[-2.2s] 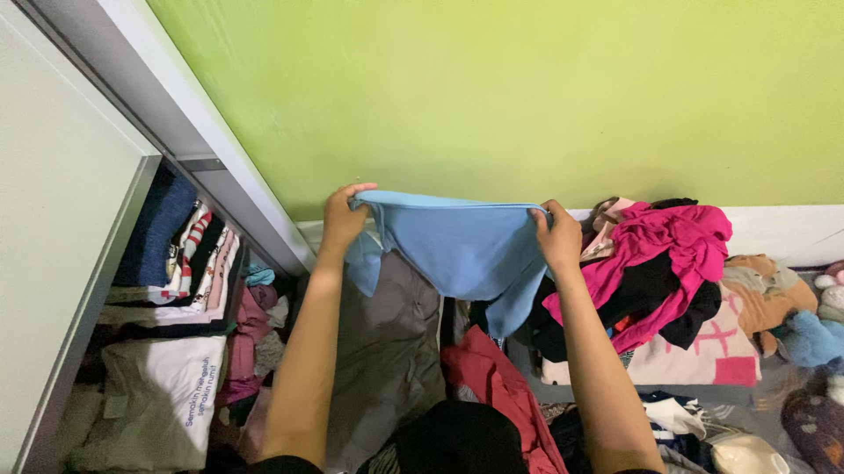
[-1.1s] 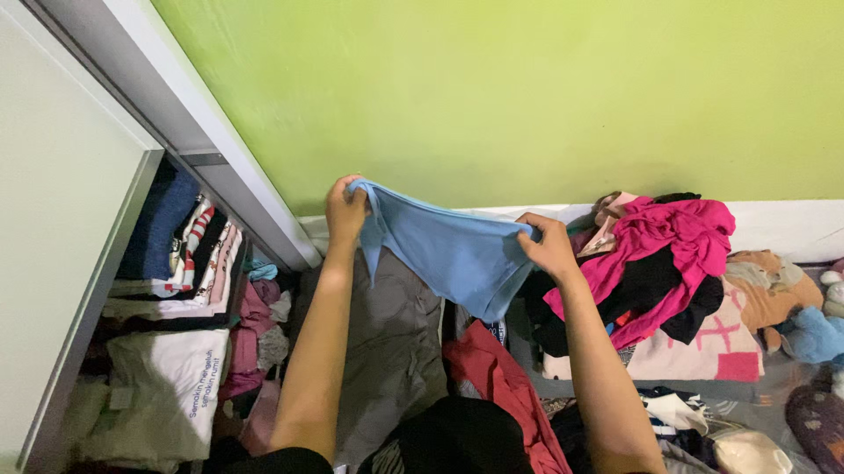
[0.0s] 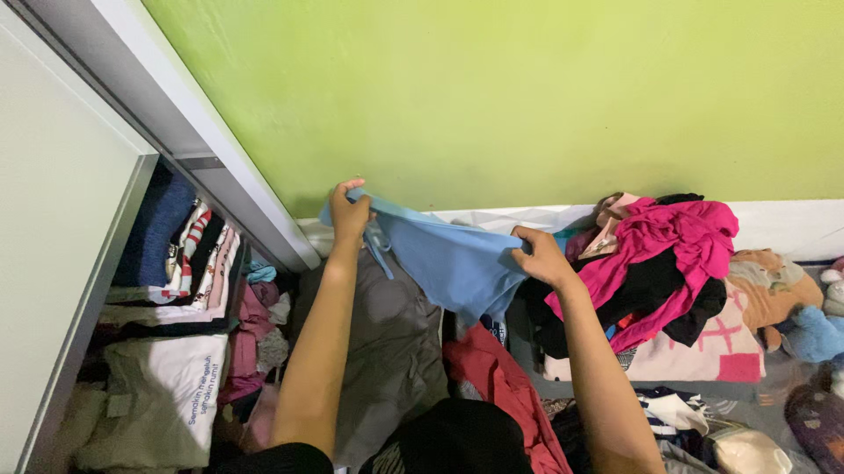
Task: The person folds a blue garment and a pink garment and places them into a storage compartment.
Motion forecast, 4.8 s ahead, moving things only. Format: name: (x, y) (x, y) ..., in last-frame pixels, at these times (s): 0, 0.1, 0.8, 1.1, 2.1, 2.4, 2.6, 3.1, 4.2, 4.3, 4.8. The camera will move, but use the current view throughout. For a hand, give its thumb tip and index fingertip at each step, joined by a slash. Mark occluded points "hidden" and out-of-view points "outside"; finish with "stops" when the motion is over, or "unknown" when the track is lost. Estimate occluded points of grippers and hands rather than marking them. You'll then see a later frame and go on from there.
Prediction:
light blue long-sleeved top: (446, 257) (443, 259) (477, 258) (475, 258) (401, 274) (400, 279) (394, 278) (391, 281) (394, 293) (391, 294) (376, 285)
left hand: (366, 200)/(361, 185) (365, 202)/(364, 185) (429, 189)/(442, 171) (427, 203)/(440, 186) (340, 260)/(344, 243) (337, 265)/(327, 254) (364, 291)/(366, 290) (379, 347)/(374, 340) (368, 356)/(365, 348) (367, 359)/(363, 351) (376, 356)/(362, 348)
right hand: (515, 252)/(515, 246) (515, 255)/(515, 247) (530, 263)/(530, 260) (512, 280)/(511, 276) (410, 340)/(402, 326) (389, 343)/(383, 331) (379, 344)/(370, 332) (390, 342)/(380, 332) (455, 331)/(453, 325) (451, 339)/(455, 323) (389, 304)/(375, 293)

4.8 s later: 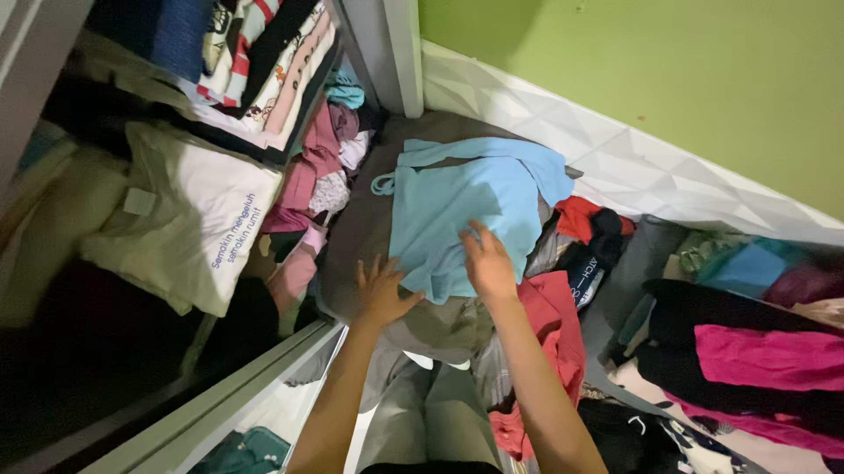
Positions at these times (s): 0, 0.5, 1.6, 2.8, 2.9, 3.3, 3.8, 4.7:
left hand: (418, 295)/(403, 274) (412, 281)/(403, 274) (401, 255)/(400, 244) (403, 240)/(399, 237) (401, 241)/(398, 237) (404, 235)/(401, 228) (402, 230)/(400, 220) (433, 243)/(403, 222)
right hand: (472, 253)/(462, 231) (449, 247)/(443, 231) (481, 214)/(491, 190) (487, 276)/(492, 269) (496, 273)/(499, 266) (513, 261)/(522, 263) (519, 254)/(526, 251) (529, 246)/(530, 246)

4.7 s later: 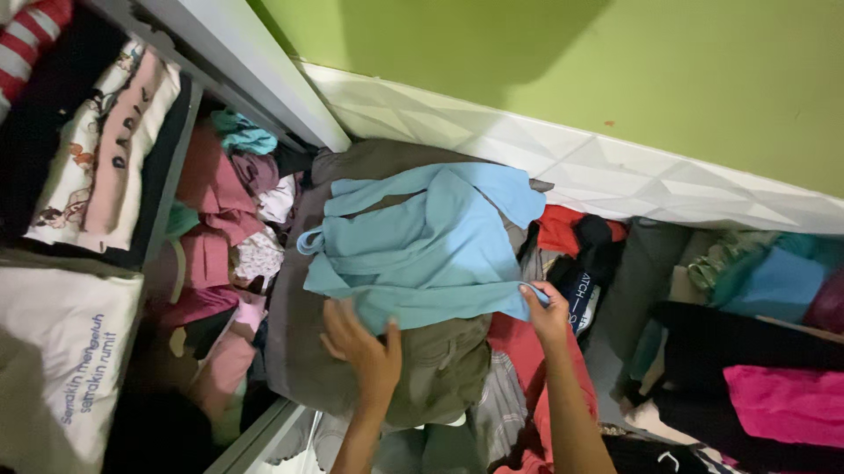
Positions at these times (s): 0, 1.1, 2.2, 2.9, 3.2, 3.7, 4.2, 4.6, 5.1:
light blue long-sleeved top: (425, 244) (431, 249) (421, 250) (408, 251) (400, 253) (396, 253) (397, 252) (391, 253) (399, 252)
left hand: (393, 319)/(347, 299) (409, 303)/(399, 292) (382, 291)/(369, 270) (317, 263)/(316, 275) (307, 280)/(305, 278) (314, 261)/(327, 263) (310, 255)/(317, 262) (310, 271)/(312, 271) (322, 265)/(318, 267)
right hand: (522, 287)/(524, 286) (535, 285)/(543, 283) (474, 301)/(482, 275) (404, 270)/(393, 244) (396, 253)/(398, 238) (395, 241)/(392, 216) (411, 244)/(414, 229) (351, 254)/(349, 239) (362, 290)/(392, 271)

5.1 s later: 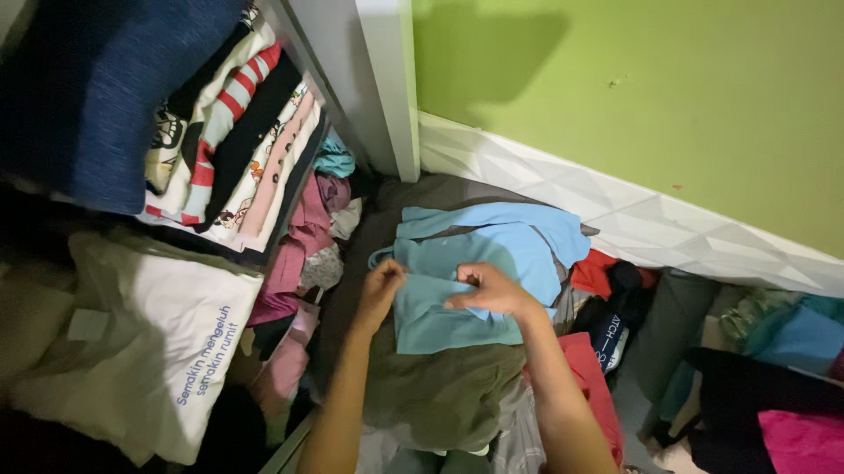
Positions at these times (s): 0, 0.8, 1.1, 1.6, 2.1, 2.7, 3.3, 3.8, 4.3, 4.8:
light blue long-sleeved top: (477, 274) (476, 277) (477, 277) (480, 277) (488, 283) (490, 283) (493, 281) (485, 278) (479, 269) (480, 268)
left hand: (404, 279)/(400, 281) (432, 300)/(422, 291) (410, 287)/(406, 280) (399, 287)/(395, 287) (417, 322)/(415, 326) (418, 332)/(422, 331) (435, 343)/(426, 336) (423, 291)/(421, 269) (412, 265)/(407, 245) (409, 242)/(393, 224)
right hand: (447, 304)/(471, 290) (511, 275)/(500, 255) (501, 278)/(500, 271) (557, 280)/(563, 271) (575, 310)/(581, 303) (583, 334)/(599, 307) (561, 341)/(563, 304) (527, 291)/(531, 264) (512, 263)/(515, 235) (525, 235)/(522, 204)

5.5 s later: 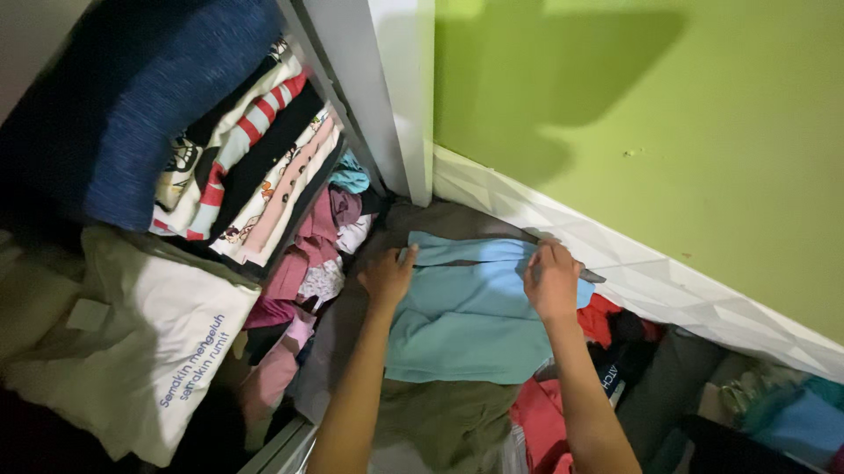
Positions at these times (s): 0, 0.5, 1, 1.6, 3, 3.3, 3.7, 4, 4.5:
left hand: (416, 252)/(399, 254) (416, 248)/(410, 241) (391, 299)/(390, 291) (389, 305)/(392, 301) (391, 286)/(376, 279) (396, 289)/(378, 273) (503, 316)/(503, 281) (559, 344)/(568, 309) (574, 313)/(584, 287)
right hand: (530, 263)/(537, 252) (534, 275)/(546, 259) (556, 301)/(558, 291) (566, 323)/(568, 300) (577, 311)/(592, 286) (572, 308)/(598, 305) (556, 331)/(572, 331) (557, 340)/(573, 336) (564, 353)/(551, 356)

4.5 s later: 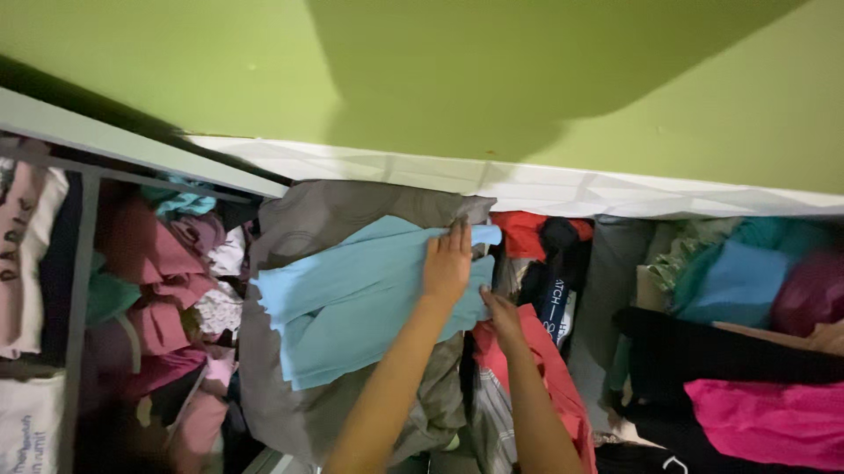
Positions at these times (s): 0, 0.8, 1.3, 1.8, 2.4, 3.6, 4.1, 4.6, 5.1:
light blue long-sleeved top: (373, 298) (370, 300) (376, 301) (365, 298) (353, 304) (338, 315) (287, 332) (284, 324) (277, 326)
left hand: (465, 253)/(465, 223) (476, 271)/(473, 236) (479, 264)/(484, 253) (446, 276)/(452, 254) (361, 292)/(384, 279) (385, 322)/(374, 280) (286, 318)/(305, 297) (250, 311)/(267, 301) (233, 303)/(238, 298)
right hand: (485, 292)/(480, 297) (494, 293)/(485, 287) (515, 299)/(507, 290) (489, 313)/(480, 284) (380, 343)/(384, 322) (396, 305)/(400, 286) (297, 327)/(298, 298) (237, 369)/(231, 332) (301, 340)/(339, 327)

